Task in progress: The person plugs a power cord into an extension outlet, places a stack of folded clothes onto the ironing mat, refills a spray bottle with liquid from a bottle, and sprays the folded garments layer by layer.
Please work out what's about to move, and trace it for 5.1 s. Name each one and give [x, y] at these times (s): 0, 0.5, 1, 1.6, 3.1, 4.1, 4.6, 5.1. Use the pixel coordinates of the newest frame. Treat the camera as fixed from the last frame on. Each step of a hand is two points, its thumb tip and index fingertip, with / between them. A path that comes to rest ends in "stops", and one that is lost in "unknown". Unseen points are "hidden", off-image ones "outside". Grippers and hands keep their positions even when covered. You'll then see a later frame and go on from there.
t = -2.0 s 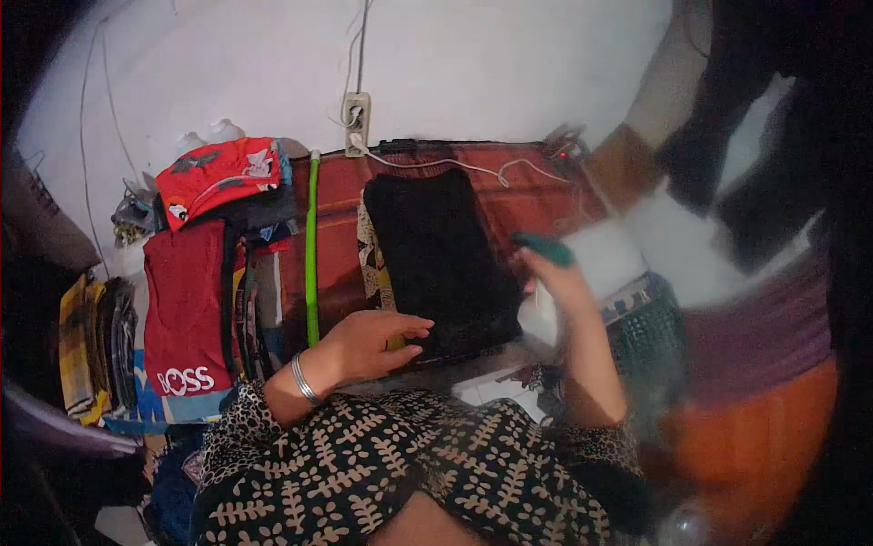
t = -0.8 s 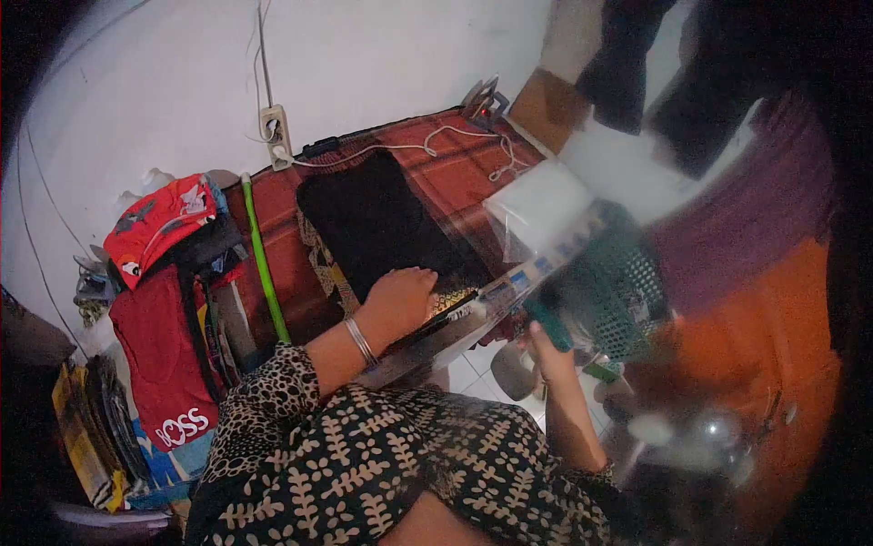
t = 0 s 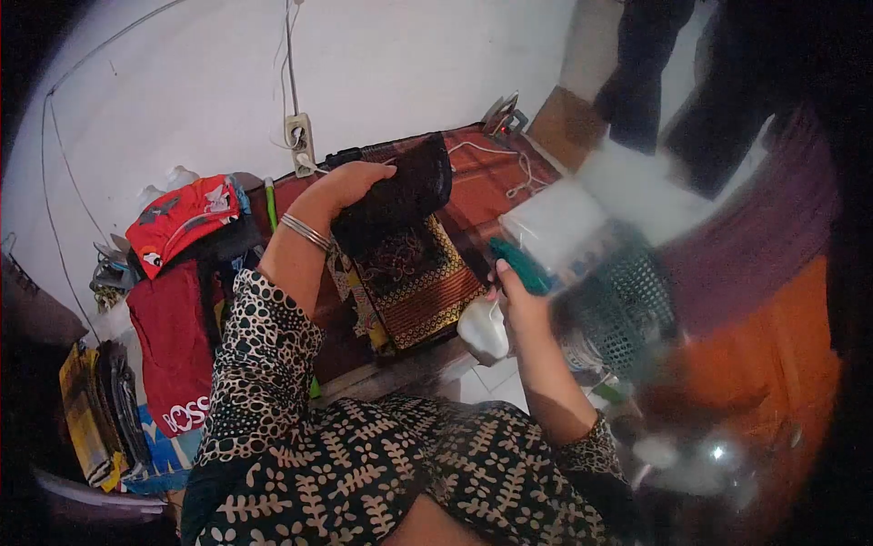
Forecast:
white spray bottle with green trigger head: [496, 306] [499, 327] [499, 327] [535, 362] [516, 295] [542, 305] [477, 257] [568, 320]
stack of folded clothes with black top garment: [393, 202] [390, 206] [393, 204] [394, 228] [396, 201] [418, 217] [394, 175] [409, 250]
left hand: [392, 169]/[388, 185] [389, 168]/[388, 181] [392, 167]/[390, 175] [419, 236]/[419, 226] [391, 169]/[386, 153] [420, 212]/[405, 198] [394, 138]/[378, 127] [438, 318]/[440, 296]
right hand: [500, 260]/[494, 257] [493, 295]/[491, 290] [496, 296]/[497, 290] [541, 330]/[541, 318] [498, 283]/[496, 277] [525, 287]/[523, 282] [465, 251]/[467, 237] [554, 309]/[548, 294]

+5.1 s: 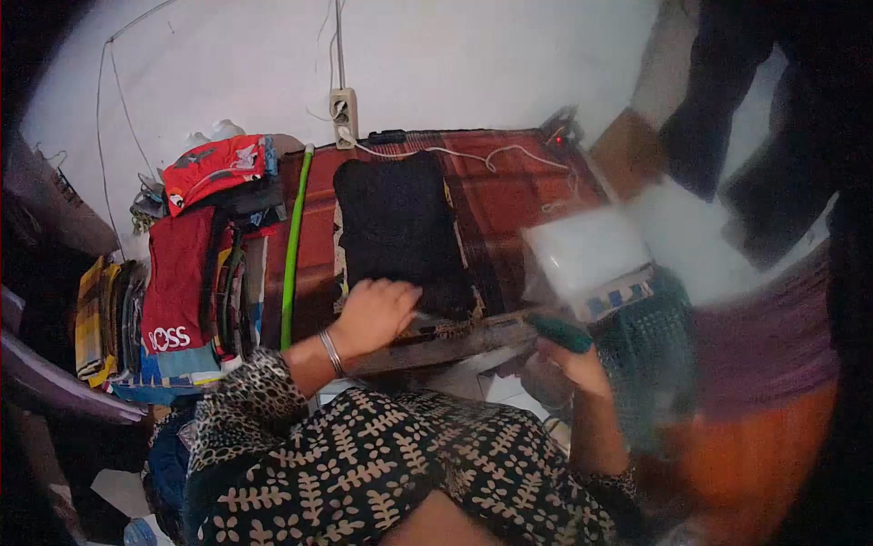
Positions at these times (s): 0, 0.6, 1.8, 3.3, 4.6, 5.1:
white spray bottle with green trigger head: [551, 359] [530, 359] [549, 358] [533, 363] [508, 343] [465, 278]
stack of folded clothes with black top garment: [401, 239] [400, 233] [400, 244] [400, 244] [399, 231] [395, 170]
left hand: [408, 315]/[416, 293] [407, 292]/[412, 264] [407, 321]/[420, 298] [400, 325]/[409, 301] [389, 261]/[391, 222] [382, 160]/[380, 138]
right hand: [538, 342]/[539, 324] [513, 345]/[513, 335] [538, 333]/[538, 324] [514, 348]/[512, 340] [485, 335]/[492, 318] [449, 276]/[456, 261]

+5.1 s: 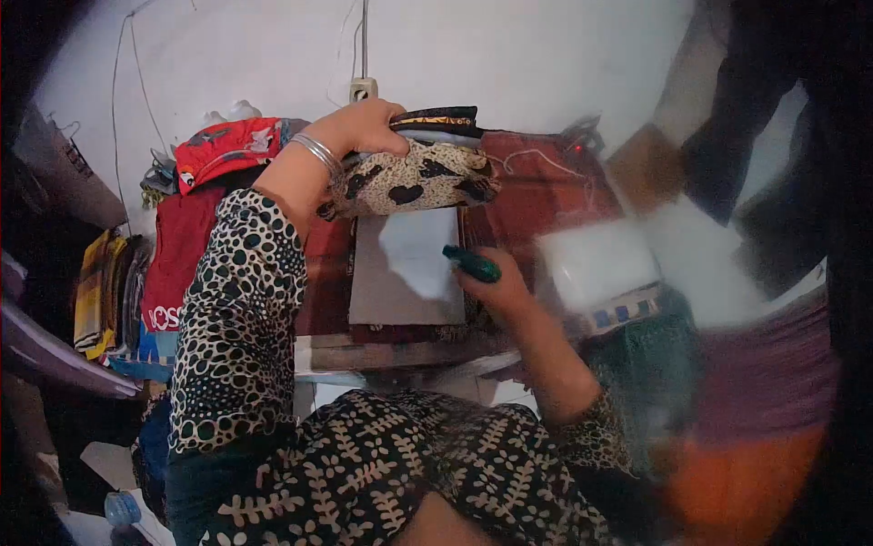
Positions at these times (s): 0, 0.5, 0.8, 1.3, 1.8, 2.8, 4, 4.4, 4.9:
white spray bottle with green trigger head: [473, 281] [540, 368] [531, 379] [498, 330] [466, 262] [526, 378] [508, 373] [468, 292] [475, 293]
stack of folded clothes with black top garment: [412, 167] [408, 243] [408, 243] [417, 207] [414, 162] [405, 242] [404, 237] [412, 167] [417, 166]
left hand: [400, 155]/[399, 133] [405, 320]/[418, 294] [405, 317]/[420, 294] [397, 215]/[401, 175] [398, 141]/[402, 110] [404, 320]/[415, 294] [402, 304]/[419, 276] [399, 159]/[408, 132] [403, 153]/[414, 128]
right hand: [457, 278]/[466, 263] [523, 356]/[522, 348] [515, 366]/[514, 359] [471, 322]/[474, 308] [448, 259]/[454, 250] [508, 364]/[510, 356] [489, 363]/[490, 356] [450, 290]/[461, 268] [459, 297]/[463, 284]

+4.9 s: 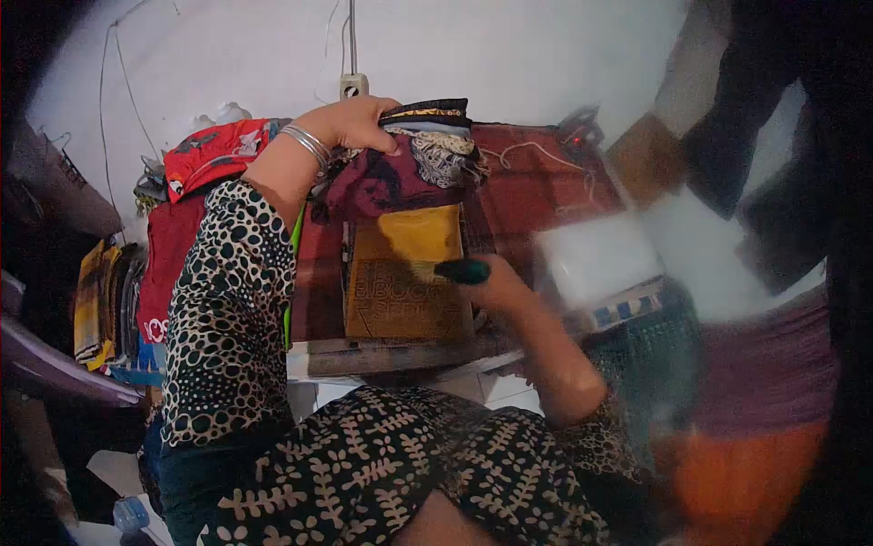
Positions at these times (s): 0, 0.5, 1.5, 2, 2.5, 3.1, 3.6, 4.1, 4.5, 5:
white spray bottle with green trigger head: [467, 285] [525, 369] [503, 366] [491, 317] [470, 258] [514, 358] [517, 357] [508, 351] [452, 260] [464, 283]
stack of folded clothes with black top garment: [405, 164] [397, 243] [397, 243] [404, 186] [416, 156] [404, 235] [402, 239] [402, 230] [402, 169] [402, 171]
left hand: [390, 153]/[400, 127] [399, 319]/[417, 295] [395, 312]/[410, 290] [386, 189]/[400, 148] [399, 145]/[414, 116] [409, 314]/[426, 278] [406, 308]/[422, 285] [404, 291]/[422, 238] [392, 164]/[412, 124] [394, 166]/[415, 126]
right hand: [450, 290]/[454, 277] [508, 355]/[508, 349] [483, 357]/[483, 346] [471, 312]/[473, 300] [451, 259]/[456, 242] [493, 348]/[492, 336] [495, 347]/[497, 336] [486, 343]/[484, 328] [435, 262]/[443, 246] [451, 286]/[455, 273]

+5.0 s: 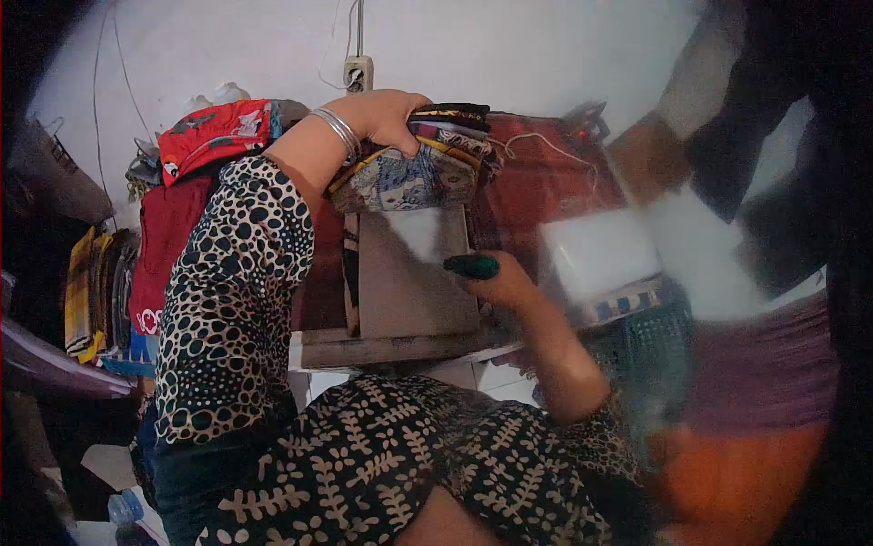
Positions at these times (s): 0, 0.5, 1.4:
white spray bottle with green trigger head: [475, 280] [516, 333] [522, 370]
stack of folded clothes with black top garment: [415, 160] [417, 185] [396, 220]
left hand: [409, 153]/[431, 112] [403, 203]/[426, 152] [434, 305]/[414, 265]
right hand: [462, 283]/[466, 269] [496, 317]/[495, 309] [505, 358]/[506, 352]

